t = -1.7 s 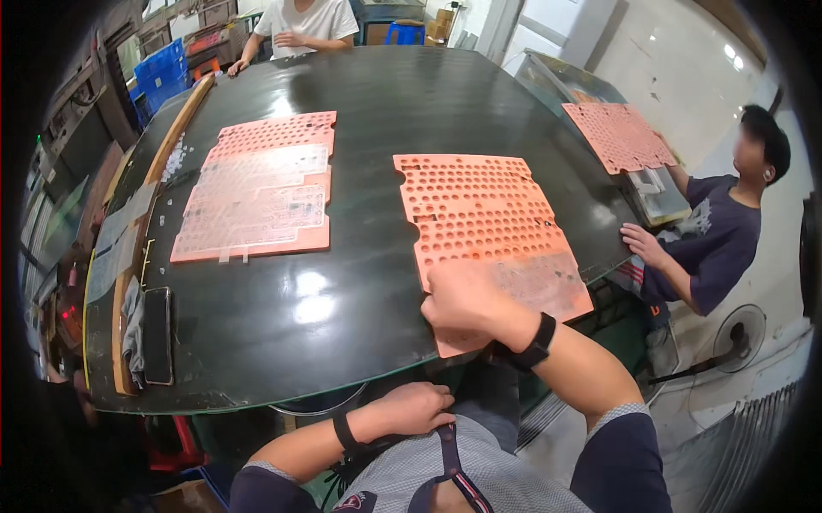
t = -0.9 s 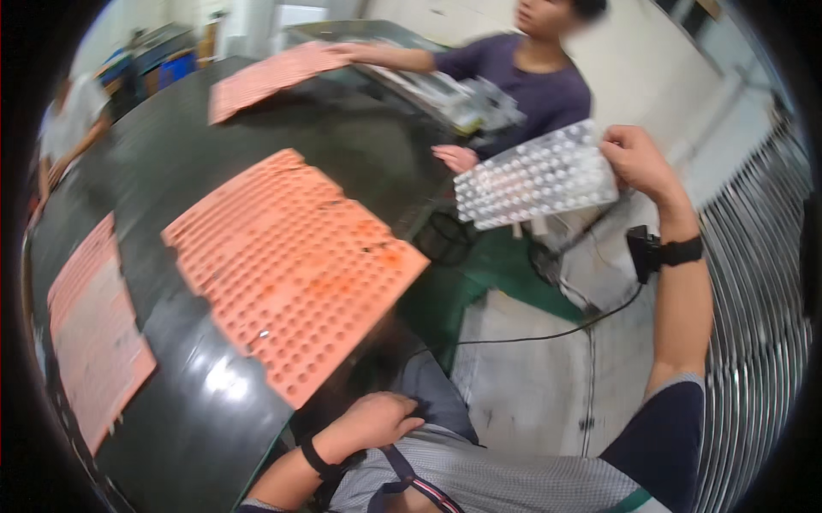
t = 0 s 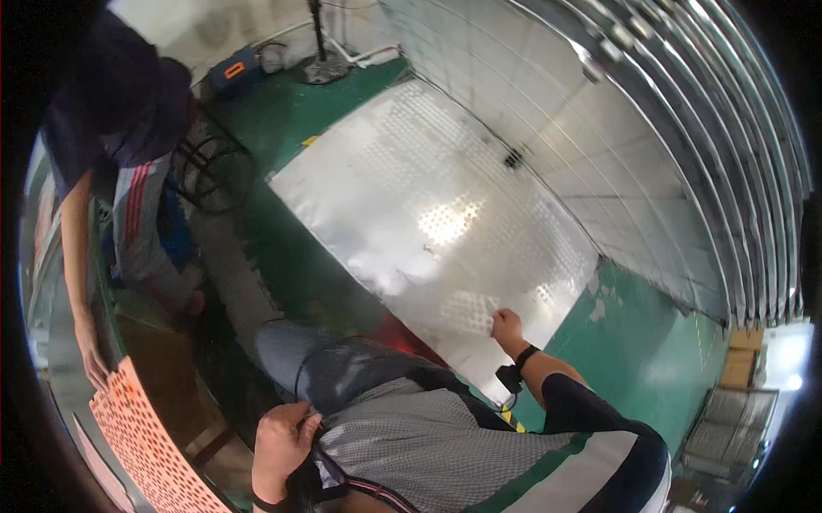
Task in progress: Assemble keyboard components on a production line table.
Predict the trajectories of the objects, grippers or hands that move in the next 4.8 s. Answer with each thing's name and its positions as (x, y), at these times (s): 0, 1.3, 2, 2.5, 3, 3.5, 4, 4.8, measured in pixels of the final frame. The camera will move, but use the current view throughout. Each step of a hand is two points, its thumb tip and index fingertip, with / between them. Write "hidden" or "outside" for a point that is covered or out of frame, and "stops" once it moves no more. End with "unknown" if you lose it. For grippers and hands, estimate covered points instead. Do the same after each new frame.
pink perforated tray with circuit films: outside outside outside outside (178, 484) (179, 486) (179, 486) (182, 478)
left hand: (318, 417)/(307, 407) (363, 426)/(346, 408) outside outside (256, 505)/outside (187, 430)/(161, 445) (236, 496)/(210, 508) (203, 482)/(187, 491)
right hand: (493, 312)/(492, 315) (501, 265)/(502, 265) outside outside (228, 489)/(187, 474) (185, 434)/(148, 418) (191, 445)/(142, 417) (167, 454)/(133, 432)

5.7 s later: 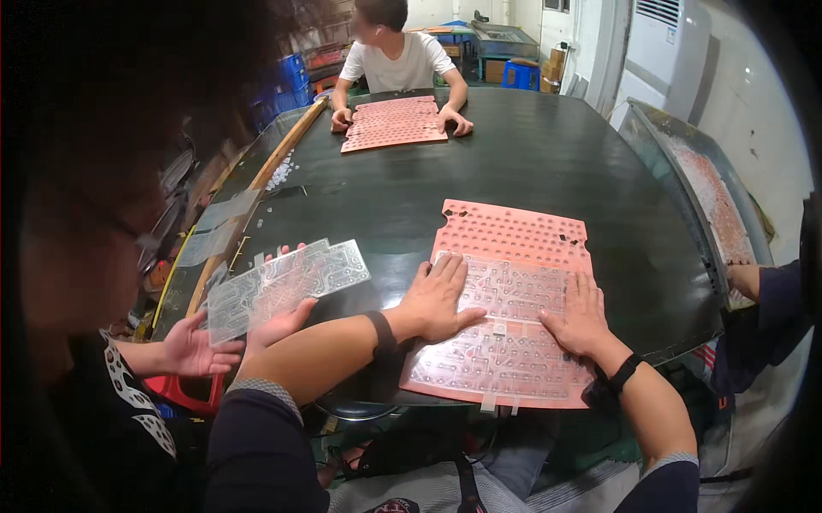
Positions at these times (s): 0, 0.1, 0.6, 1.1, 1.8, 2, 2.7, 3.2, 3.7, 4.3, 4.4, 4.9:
left hand: (481, 314)/(460, 262) (484, 314)/(462, 261) (490, 310)/(468, 259) (507, 336)/(496, 294) (497, 372)/(499, 340) (486, 372)/(488, 343) (473, 363)/(472, 341) (466, 354)/(462, 336) (462, 351)/(456, 336) (459, 351)/(453, 335) (446, 351)/(441, 337) (326, 352)/(348, 352)
right hand: (544, 317)/(576, 276) (543, 315)/(577, 275) (579, 294)/(578, 267) (629, 275)/(601, 267) (646, 277)/(615, 285) (647, 278)/(618, 288) (649, 280)/(620, 289) unknown

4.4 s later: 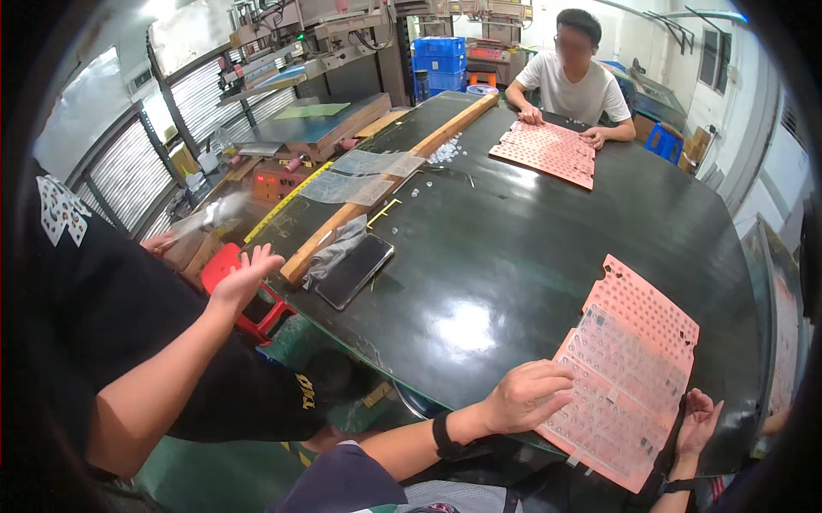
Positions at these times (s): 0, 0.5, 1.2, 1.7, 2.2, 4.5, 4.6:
left hand: (566, 398)/(567, 383) (454, 355)/(469, 361) (444, 386)/(464, 380) (458, 392)/(472, 381) (474, 411)/(472, 392) (274, 366)/(308, 335) (342, 375)/(370, 332)

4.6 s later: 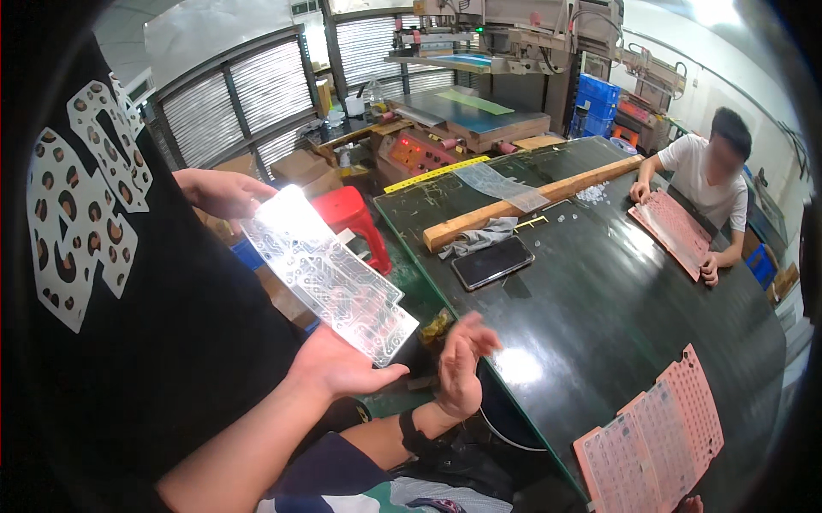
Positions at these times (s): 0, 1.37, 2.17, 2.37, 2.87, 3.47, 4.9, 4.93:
left hand: (445, 346)/(480, 319) (425, 339)/(472, 340) (430, 333)/(471, 338) (454, 329)/(481, 334) (544, 225)/(530, 209) (517, 215)/(513, 202) (512, 209)/(509, 206) (512, 210)/(510, 206)

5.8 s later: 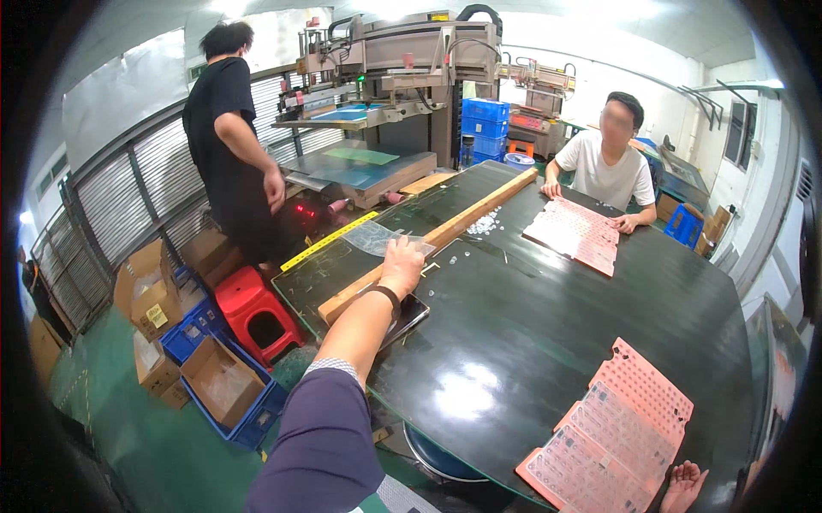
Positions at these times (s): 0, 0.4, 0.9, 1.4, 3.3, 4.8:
clear keyboard circuit film: (387, 240) (383, 239) (401, 246) (566, 261) (720, 370) (640, 392)
left hand: (421, 266)/(415, 259) (414, 260)/(413, 261) (423, 249)/(424, 242) (551, 245)/(552, 232) (630, 377)/(635, 374) (607, 405)/(611, 365)
right hand: (708, 470)/(691, 465) (707, 470)/(691, 464) (706, 456)/(688, 457) (721, 364)/(735, 336) unknown

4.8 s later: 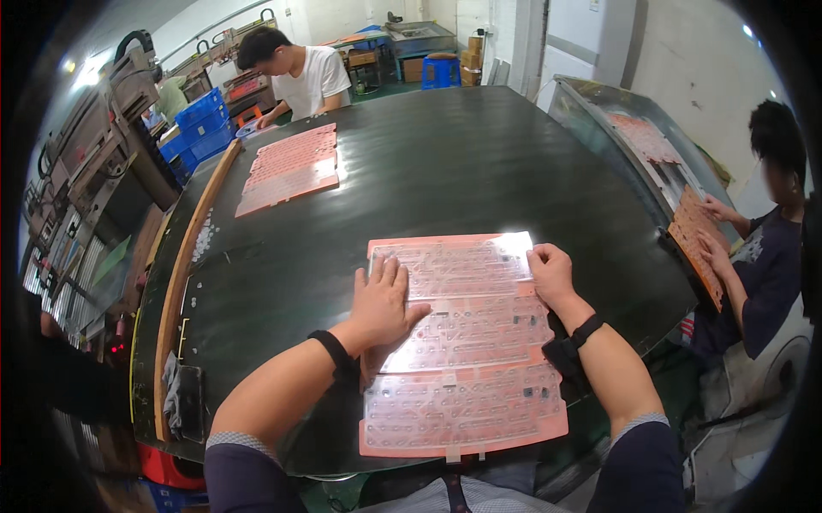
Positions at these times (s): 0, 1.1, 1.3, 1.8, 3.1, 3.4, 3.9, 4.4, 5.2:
left hand: (424, 306)/(398, 265) (422, 306)/(397, 263) (426, 307)/(401, 264) (434, 313)/(408, 269) (434, 341)/(401, 286) (432, 340)/(399, 287) (435, 339)/(401, 286) (436, 337)/(404, 285) (450, 333)/(414, 282)
right hand: (528, 252)/(529, 256) (508, 268)/(513, 252) (499, 290)/(504, 257) (508, 304)/(510, 267) (510, 309)/(518, 265) (535, 320)/(535, 283) (539, 311)/(541, 277) (533, 309)/(537, 275) (501, 283)/(519, 247)

